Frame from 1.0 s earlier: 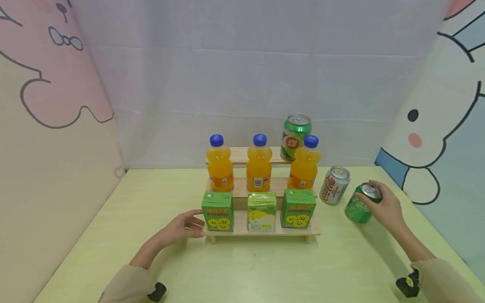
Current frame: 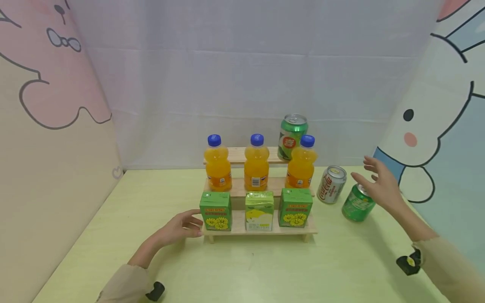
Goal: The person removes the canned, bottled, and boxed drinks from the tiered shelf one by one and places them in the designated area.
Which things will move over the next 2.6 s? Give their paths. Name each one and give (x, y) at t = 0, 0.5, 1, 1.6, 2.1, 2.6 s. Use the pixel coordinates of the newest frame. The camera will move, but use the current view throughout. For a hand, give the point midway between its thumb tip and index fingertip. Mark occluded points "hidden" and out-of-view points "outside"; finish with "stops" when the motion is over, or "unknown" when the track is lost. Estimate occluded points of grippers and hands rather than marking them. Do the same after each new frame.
right hand: (359, 164) (341, 141) (322, 123) (296, 117) (289, 121) unknown

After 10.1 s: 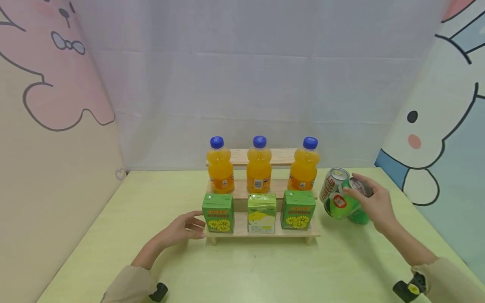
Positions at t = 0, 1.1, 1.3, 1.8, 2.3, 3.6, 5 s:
green can with red logo: (346, 199) (335, 207) (335, 205) stops
right hand: (349, 181) (332, 191) (331, 189) (328, 188) (327, 189) (329, 179) (285, 133)

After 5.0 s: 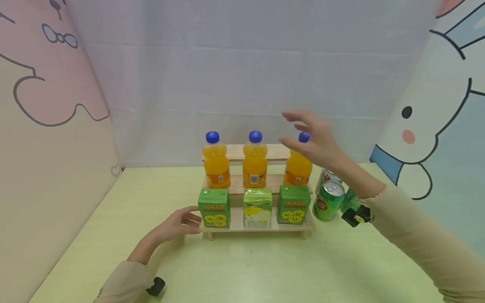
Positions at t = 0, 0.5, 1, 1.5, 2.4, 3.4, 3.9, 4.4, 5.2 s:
orange drink bottle with blue cap: (216, 161) (216, 161) (216, 161) (216, 161) (216, 162) (215, 162) (214, 158) (223, 150) (239, 159)
right hand: (280, 128) (246, 129) (224, 130) (211, 130) (206, 139) (205, 138) (208, 131) (224, 122) (238, 125)

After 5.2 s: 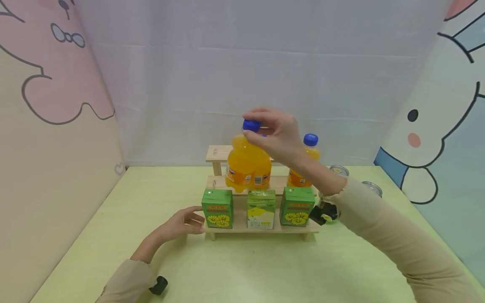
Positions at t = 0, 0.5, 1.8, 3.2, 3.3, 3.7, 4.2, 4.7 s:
orange drink bottle with blue cap: (243, 160) (261, 162) (302, 165) (343, 175) (344, 176) (347, 189) (346, 202) (348, 213)
right hand: (243, 126) (259, 129) (306, 133) (356, 143) (358, 146) (360, 160) (358, 178) (360, 191)

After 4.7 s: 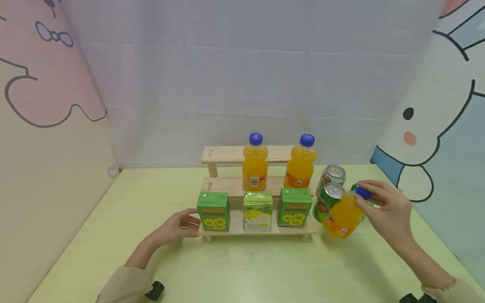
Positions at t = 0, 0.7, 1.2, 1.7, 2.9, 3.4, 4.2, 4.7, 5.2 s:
orange drink bottle with blue cap: (346, 214) (358, 219) stops
right hand: (357, 191) (369, 196) (369, 193) (365, 193) (360, 191) (343, 177) (309, 167) (280, 167) (265, 159)

